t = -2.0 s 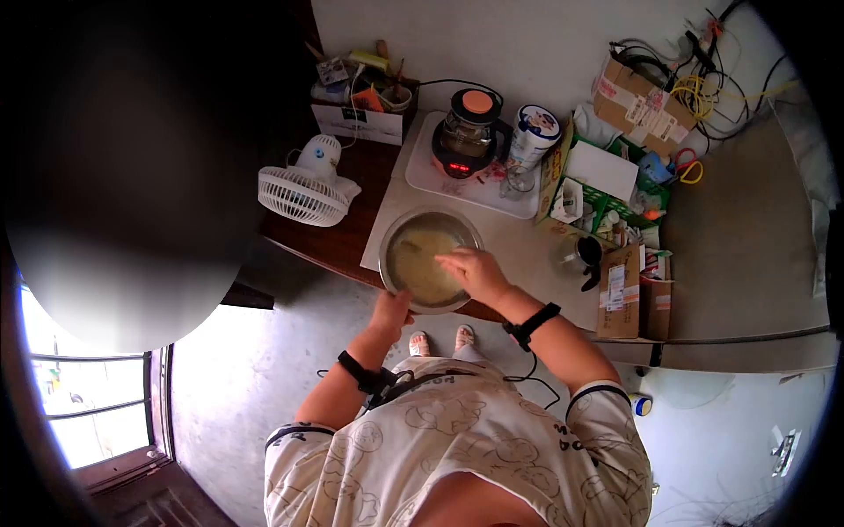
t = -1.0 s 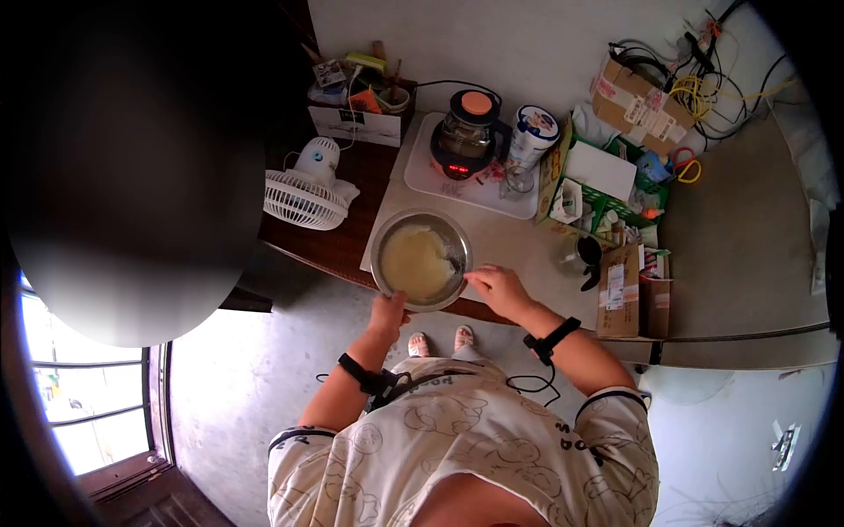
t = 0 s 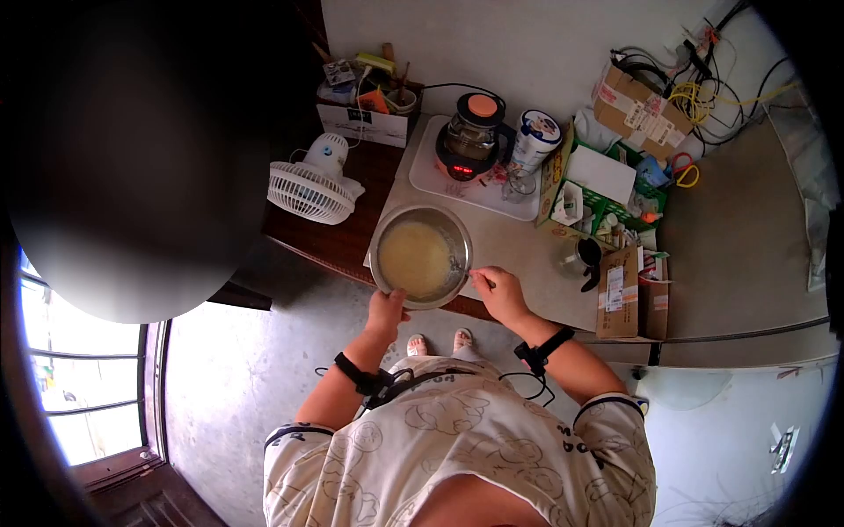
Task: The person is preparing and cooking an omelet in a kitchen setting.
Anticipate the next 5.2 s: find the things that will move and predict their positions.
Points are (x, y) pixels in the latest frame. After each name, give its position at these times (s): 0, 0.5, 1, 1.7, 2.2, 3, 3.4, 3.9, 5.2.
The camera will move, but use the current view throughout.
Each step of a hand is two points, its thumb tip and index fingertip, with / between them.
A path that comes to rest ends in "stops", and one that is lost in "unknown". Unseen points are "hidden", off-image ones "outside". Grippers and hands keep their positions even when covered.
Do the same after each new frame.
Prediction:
stainless steel mixing bowl: (421, 257) (428, 261) (415, 265) (409, 271) (427, 271) (416, 267) (401, 268) (409, 267) (415, 265)
metal spoon: (464, 269) (447, 271) (432, 286) (422, 297) (424, 261) (410, 301) (426, 298) (425, 309) (457, 275)
left hand: (403, 285)/(405, 287) (407, 289)/(411, 293) (395, 299)/(401, 302) (389, 305)/(395, 305) (403, 306)/(409, 308) (390, 293)/(399, 302) (375, 291)/(384, 300) (382, 289)/(393, 302) (387, 284)/(398, 300)
right hand: (476, 272)/(474, 269) (468, 276)/(462, 272) (458, 294)/(451, 286) (445, 299)/(438, 293) (441, 284)/(436, 269) (431, 320)/(424, 304) (452, 302)/(443, 292) (440, 321)/(436, 309) (465, 288)/(461, 280)

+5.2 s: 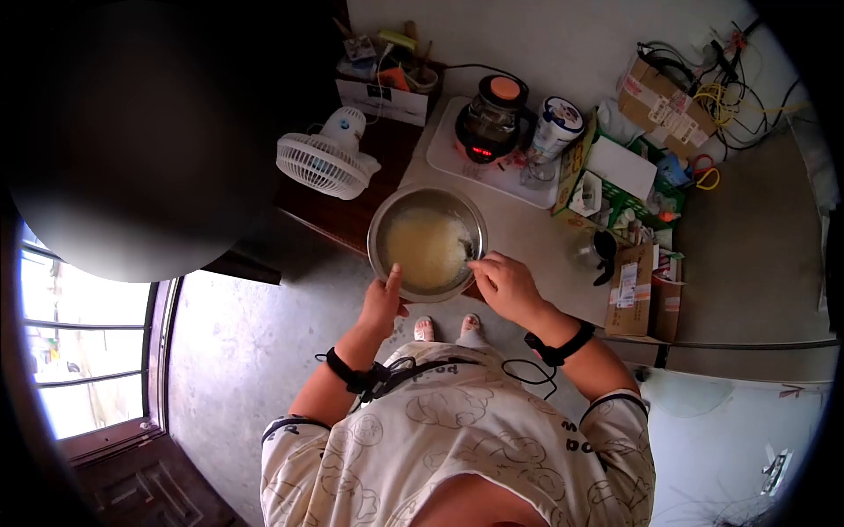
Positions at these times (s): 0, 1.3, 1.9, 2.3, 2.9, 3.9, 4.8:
metal spoon: (470, 256) (457, 271) (458, 224) (423, 267) (467, 256) (428, 269) (444, 239)
right hand: (477, 270)/(473, 262) (468, 272)/(465, 269) (476, 237)/(471, 228) (446, 277)/(440, 268) (480, 256)/(478, 251) (449, 272)/(442, 266) (464, 255)/(458, 243)

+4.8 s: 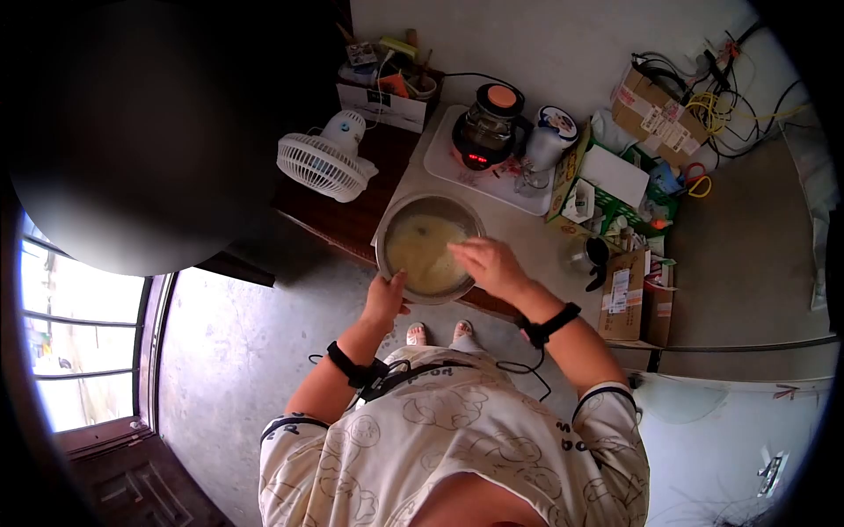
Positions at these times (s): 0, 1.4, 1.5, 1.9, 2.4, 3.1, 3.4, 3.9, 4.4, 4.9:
stainless steel mixing bowl: (431, 248) (422, 245) (421, 245) (415, 243) (414, 243) (419, 246) (421, 249) (410, 243) (405, 235) (412, 242)
metal spoon: (440, 240) (452, 232) (440, 247) (428, 272) (422, 226) (438, 215) (414, 243) (446, 251) (440, 248) (435, 268)
left hand: (403, 266)/(405, 271) (397, 264)/(401, 268) (396, 263)/(400, 268) (389, 260)/(395, 268) (389, 261)/(395, 271) (389, 260)/(396, 272) (394, 264)/(399, 276) (385, 260)/(393, 271) (378, 255)/(388, 264) (385, 257)/(390, 267)
right hand: (460, 256)/(454, 244) (463, 248)/(460, 238) (457, 255)/(454, 247) (444, 273)/(440, 268) (436, 236)/(434, 229) (453, 220)/(451, 214) (428, 234)/(423, 235) (457, 247)/(457, 247) (464, 259)/(461, 253) (444, 290)/(442, 279)

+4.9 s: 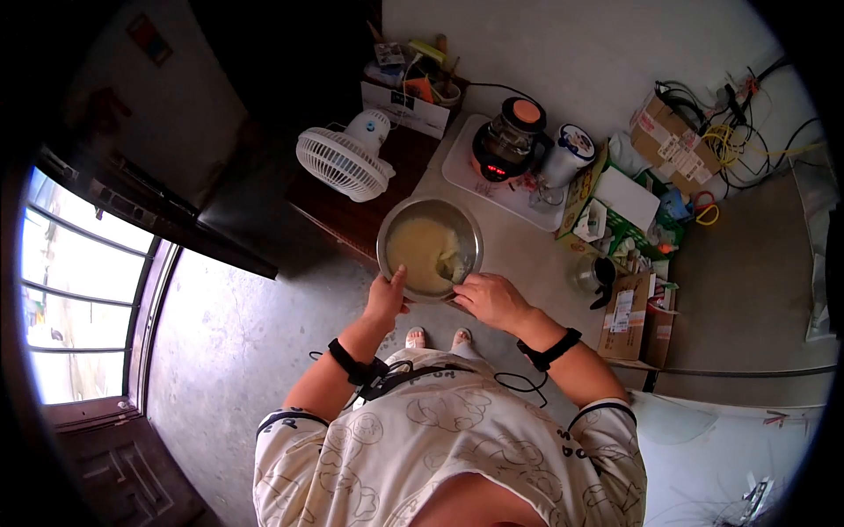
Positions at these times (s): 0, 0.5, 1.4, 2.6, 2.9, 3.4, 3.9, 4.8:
metal spoon: (452, 277) (425, 263) (446, 287) (443, 278) (457, 285) (459, 281) (444, 270) (449, 291)
right hand: (460, 300)/(458, 288) (450, 264)/(442, 260) (459, 282)/(467, 290) (463, 266)/(457, 274) (470, 271)/(468, 282) (473, 278)/(479, 283) (471, 261)/(464, 273) (466, 283)/(466, 292)

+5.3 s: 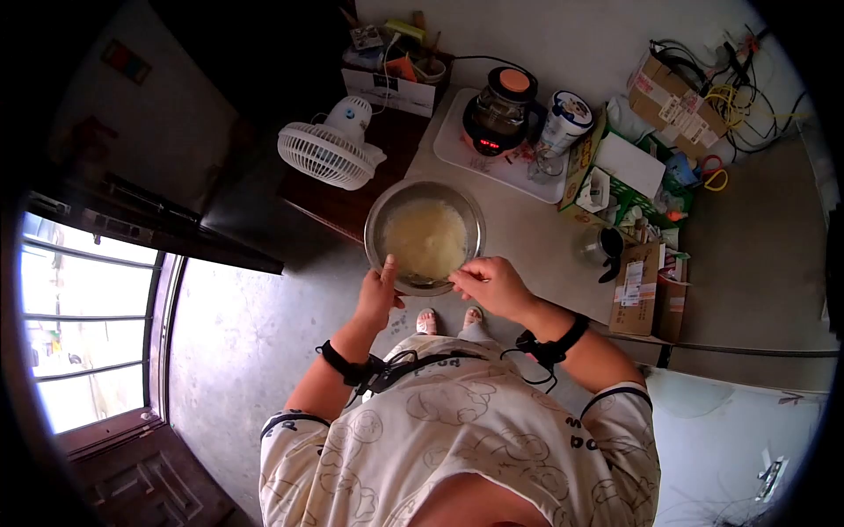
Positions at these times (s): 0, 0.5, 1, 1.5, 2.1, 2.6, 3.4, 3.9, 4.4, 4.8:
metal spoon: (439, 279) (430, 245) (458, 270) (441, 274) (426, 265) (468, 244) (441, 274) (463, 228) (424, 244) (465, 240)
right hand: (455, 271)/(455, 278) (447, 251)/(450, 247) (466, 268)/(476, 269) (452, 267)/(456, 275) (441, 264)/(443, 271) (478, 255)/(480, 254) (446, 267)/(445, 267) (478, 228)/(478, 227) (443, 246)/(440, 241) (478, 243)/(479, 243)

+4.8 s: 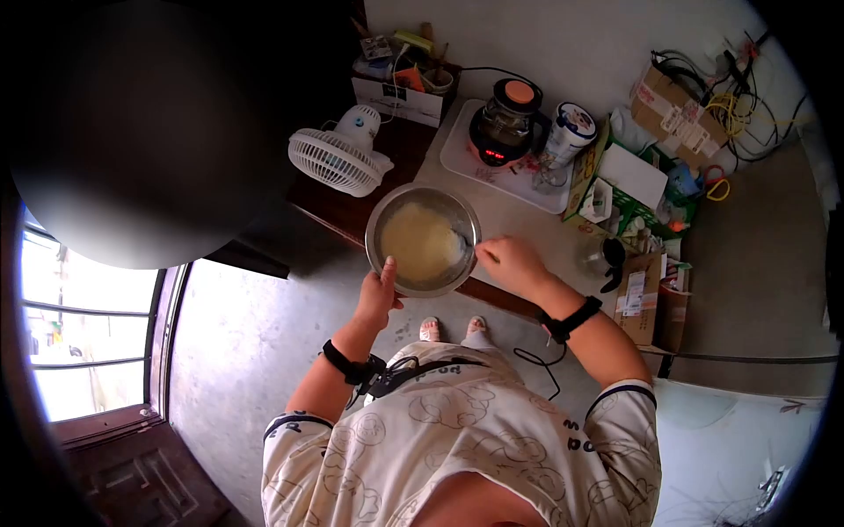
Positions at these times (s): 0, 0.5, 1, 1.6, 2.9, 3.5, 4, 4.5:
metal spoon: (468, 246) (435, 265) (472, 256) (437, 269) (461, 261) (464, 220) (447, 231) (460, 269)
right hand: (481, 250)/(483, 250) (458, 258)/(453, 262) (484, 256)/(484, 256) (456, 258)/(452, 264) (476, 261)/(474, 257) (486, 238)/(481, 231) (466, 236)/(465, 233) (473, 261)/(475, 263)

